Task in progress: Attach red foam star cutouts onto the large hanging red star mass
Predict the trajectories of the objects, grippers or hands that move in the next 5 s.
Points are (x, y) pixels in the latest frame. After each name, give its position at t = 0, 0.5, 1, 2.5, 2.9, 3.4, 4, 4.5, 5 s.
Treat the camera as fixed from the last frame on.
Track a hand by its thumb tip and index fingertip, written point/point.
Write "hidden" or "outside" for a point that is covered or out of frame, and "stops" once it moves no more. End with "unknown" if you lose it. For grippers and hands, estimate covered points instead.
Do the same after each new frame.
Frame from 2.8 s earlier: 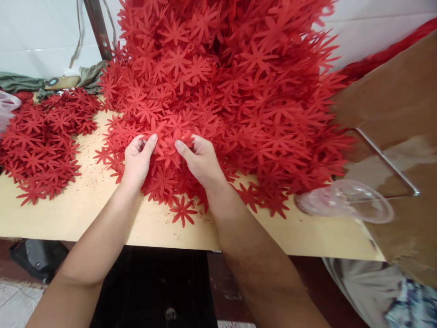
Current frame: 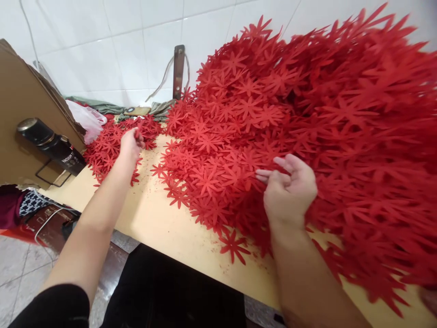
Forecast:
small bunch of red star cutouts: hidden (252, 193) (259, 189) (234, 158) (234, 155) (213, 153) (218, 160) (223, 165) (229, 166)
left hand: (138, 129)/(138, 131) (241, 181)/(246, 185) (249, 176)/(255, 157) (225, 165)/(225, 162) (235, 166)/(233, 162) (213, 159)/(208, 158) (227, 165)/(220, 160) (242, 172)/(227, 167) (246, 172)/(234, 164)
right hand: (272, 173)/(284, 155) (285, 162)/(231, 182) (276, 161)/(250, 191) (235, 155)/(235, 161) (236, 157)/(236, 173) (248, 153)/(251, 172) (248, 155)/(252, 177) (248, 159)/(246, 169) (243, 160)/(244, 179)

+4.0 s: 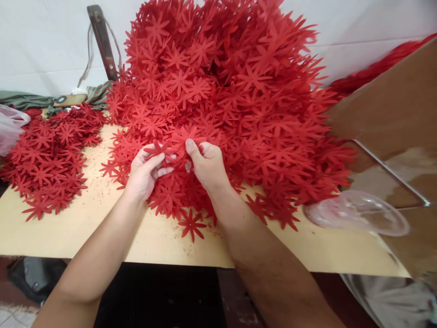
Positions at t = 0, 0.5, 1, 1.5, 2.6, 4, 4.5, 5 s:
small bunch of red star cutouts: (158, 150) (163, 156) (168, 155) (165, 149) (166, 148) (154, 150) stops
left hand: (166, 154)/(161, 150) (179, 159)/(167, 156) (182, 159)/(173, 151) (161, 148)/(155, 153) (157, 144)/(159, 148) (164, 153)/(160, 148) stops
right hand: (183, 139)/(191, 160) (181, 145)/(184, 153) (176, 147)/(185, 164) (166, 159)/(169, 156) (172, 159)/(175, 147) (188, 137)/(194, 146) (186, 138)/(194, 139) (199, 129)/(202, 142)

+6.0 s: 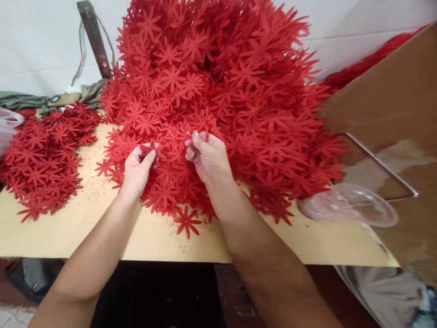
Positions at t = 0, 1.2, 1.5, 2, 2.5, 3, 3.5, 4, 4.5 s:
small bunch of red star cutouts: (149, 149) (154, 150) (147, 145) (159, 148) (156, 147) (156, 149) (159, 149) (155, 146) (154, 147)
left hand: (159, 150)/(156, 147) (162, 150)/(157, 154) (154, 145)/(151, 147) (165, 151)/(157, 143) (153, 144)/(159, 146) (152, 144)/(153, 151) (155, 147)/(155, 150) (151, 143)/(147, 155) (150, 143)/(147, 155)
right hand: (188, 131)/(196, 138) (177, 136)/(178, 143) (196, 132)/(201, 119) (155, 156)/(156, 155) (181, 133)/(186, 151) (160, 153)/(164, 163) (176, 137)/(181, 160) (162, 151)/(174, 159) unknown

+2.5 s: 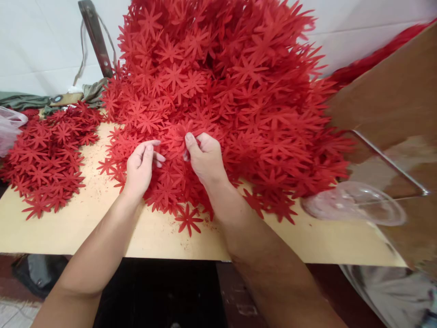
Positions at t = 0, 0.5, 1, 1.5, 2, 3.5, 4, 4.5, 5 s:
small bunch of red star cutouts: (157, 146) (157, 147) (160, 147) (156, 145) (155, 145) (153, 146) (170, 151) (148, 141) (141, 146)
left hand: (155, 142)/(161, 145) (153, 143)/(155, 149) (157, 146)/(157, 149) (153, 141)/(148, 154) (152, 141)/(148, 154) (151, 141)/(148, 148) (169, 152)/(168, 153) (146, 141)/(146, 143) (135, 140)/(136, 152)
right hand: (183, 131)/(187, 149) (161, 151)/(166, 161) (178, 135)/(183, 158) (164, 150)/(176, 157) unknown

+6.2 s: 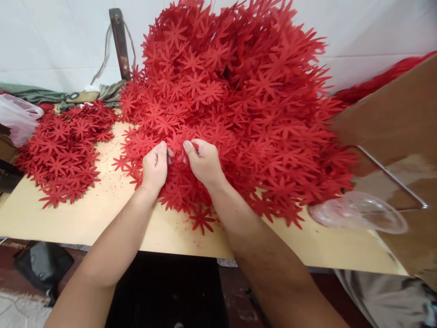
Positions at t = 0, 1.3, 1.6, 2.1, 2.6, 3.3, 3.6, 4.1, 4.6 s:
small bunch of red star cutouts: (172, 146) (176, 144) (180, 144) (171, 141) (183, 142) (185, 143) (181, 143) (183, 143) (187, 149)
left hand: (165, 143)/(173, 157) (180, 144)/(174, 142) (180, 145)/(175, 148) (168, 138)/(163, 149) (184, 144)/(177, 149) (191, 147)/(186, 153) (176, 141)/(173, 151) (183, 143)/(178, 153) (193, 152)/(191, 156)
right hand: (182, 141)/(188, 157) (188, 141)/(198, 159) (188, 144)/(186, 155) (206, 133)/(203, 149) (191, 144)/(195, 132) (190, 141)/(194, 157) (190, 146)/(189, 152) (211, 132)/(213, 136) (195, 139)/(194, 148)

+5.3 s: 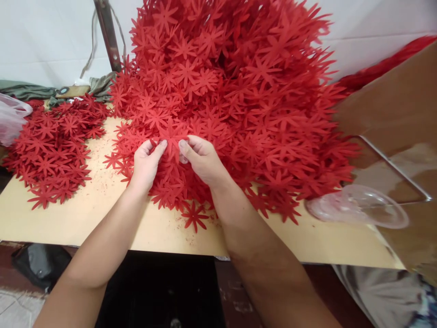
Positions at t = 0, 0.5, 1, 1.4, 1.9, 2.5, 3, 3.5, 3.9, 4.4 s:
small bunch of red star cutouts: (171, 138) (172, 138) (175, 141) (172, 140) (167, 137) (179, 143) (166, 138) (172, 141) (178, 139) (161, 139)
left hand: (172, 139)/(167, 146) (170, 140)/(165, 146) (178, 144)/(175, 147) (171, 140)/(166, 147) (164, 135)/(159, 147) (180, 146)/(173, 147) (166, 142)/(163, 143) (177, 143)/(175, 143) (180, 145)/(177, 142) (158, 134)/(153, 143)
right hand: (180, 140)/(182, 155) (194, 131)/(198, 120) (186, 132)/(195, 152) (177, 143)/(178, 156) (193, 126)/(200, 150) (184, 138)/(195, 161) (179, 139)/(189, 125) (189, 131)/(192, 141) (183, 135)/(193, 154) (180, 139)/(183, 148)

